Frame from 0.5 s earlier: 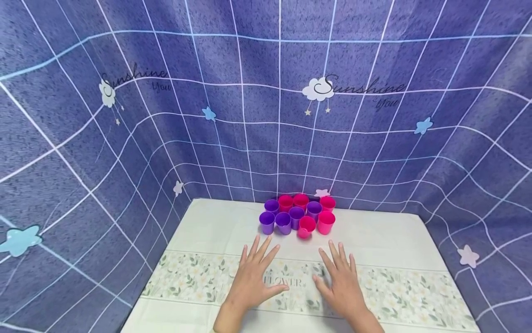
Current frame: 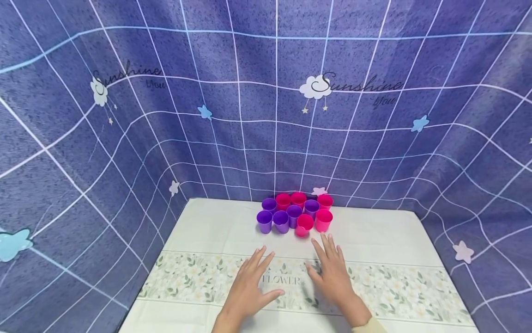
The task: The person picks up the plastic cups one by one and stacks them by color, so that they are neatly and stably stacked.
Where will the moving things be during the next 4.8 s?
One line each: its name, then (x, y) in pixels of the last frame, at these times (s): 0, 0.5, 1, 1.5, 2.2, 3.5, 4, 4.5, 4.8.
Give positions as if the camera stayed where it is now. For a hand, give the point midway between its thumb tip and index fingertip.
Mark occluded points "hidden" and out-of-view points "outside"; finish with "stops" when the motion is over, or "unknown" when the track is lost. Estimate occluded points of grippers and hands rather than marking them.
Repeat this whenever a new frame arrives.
pink plastic cup: (304, 225) (304, 225) (304, 225) (303, 225) (301, 231) (285, 267) (276, 275) (271, 279) (270, 281)
left hand: (274, 271) (274, 275) (271, 278) (269, 282) (267, 283) (270, 281) (270, 279) stops
right hand: (304, 251) (299, 242) (294, 232) (293, 227) (294, 227) (274, 259) (264, 271) (263, 272) (274, 260)

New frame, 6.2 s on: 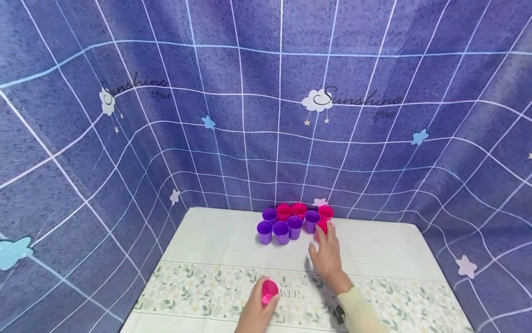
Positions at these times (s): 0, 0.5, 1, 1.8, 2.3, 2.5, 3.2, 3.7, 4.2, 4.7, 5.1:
pink plastic cup: (323, 229) (323, 229) (323, 229) (315, 242) (299, 252) (292, 258) (275, 280) (269, 285) (267, 288) stops
right hand: (309, 235) (312, 230) (315, 229) (309, 236) (297, 246) (291, 252) (270, 275) (258, 282) (255, 288) (259, 282) (271, 268)

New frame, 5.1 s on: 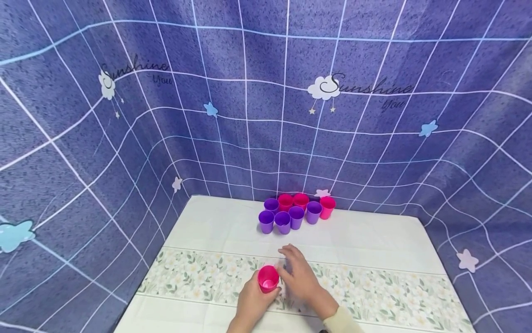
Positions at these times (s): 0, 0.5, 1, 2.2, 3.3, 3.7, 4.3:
pink plastic cup: (327, 207) (327, 207) (327, 207) (326, 208) (328, 211) (331, 215) (332, 220)
right hand: (272, 258) (287, 242) (304, 225) (319, 208) (324, 207) (327, 212) (325, 217)

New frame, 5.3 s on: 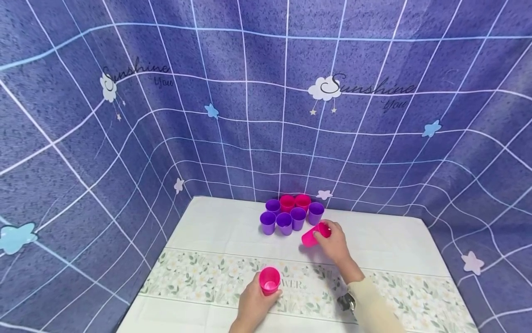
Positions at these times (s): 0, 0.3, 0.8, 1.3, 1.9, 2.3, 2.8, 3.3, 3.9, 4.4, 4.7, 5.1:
pink plastic cup: (315, 235) (309, 241) (301, 245) (291, 255) (279, 266) (276, 273) (273, 277) (270, 279) stops
right hand: (314, 226) (308, 231) (300, 234) (289, 243) (271, 258) (264, 267) (259, 274) (256, 279) stops

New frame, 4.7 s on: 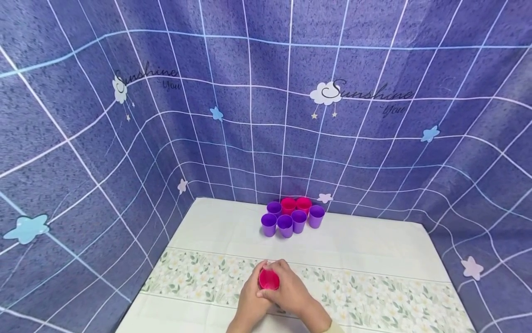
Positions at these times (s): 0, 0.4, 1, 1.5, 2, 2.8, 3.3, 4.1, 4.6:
right hand: (255, 281) (254, 280) (265, 256) (276, 235) (281, 224) (282, 213) (281, 212) (283, 211) (287, 203)

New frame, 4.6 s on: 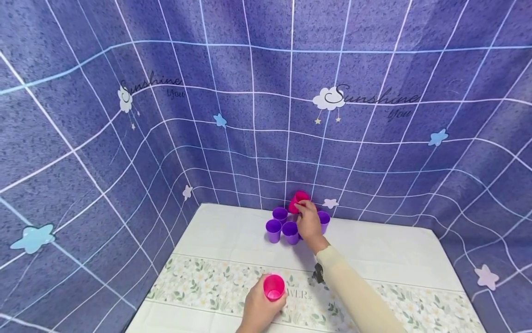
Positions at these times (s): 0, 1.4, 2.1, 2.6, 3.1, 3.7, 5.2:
pink plastic cup: (298, 202) (287, 219) (283, 251) (279, 270) (272, 278) (272, 283) (274, 285)
right hand: (292, 209) (284, 217) (276, 239) (268, 263) (258, 279) (259, 283) (292, 227)

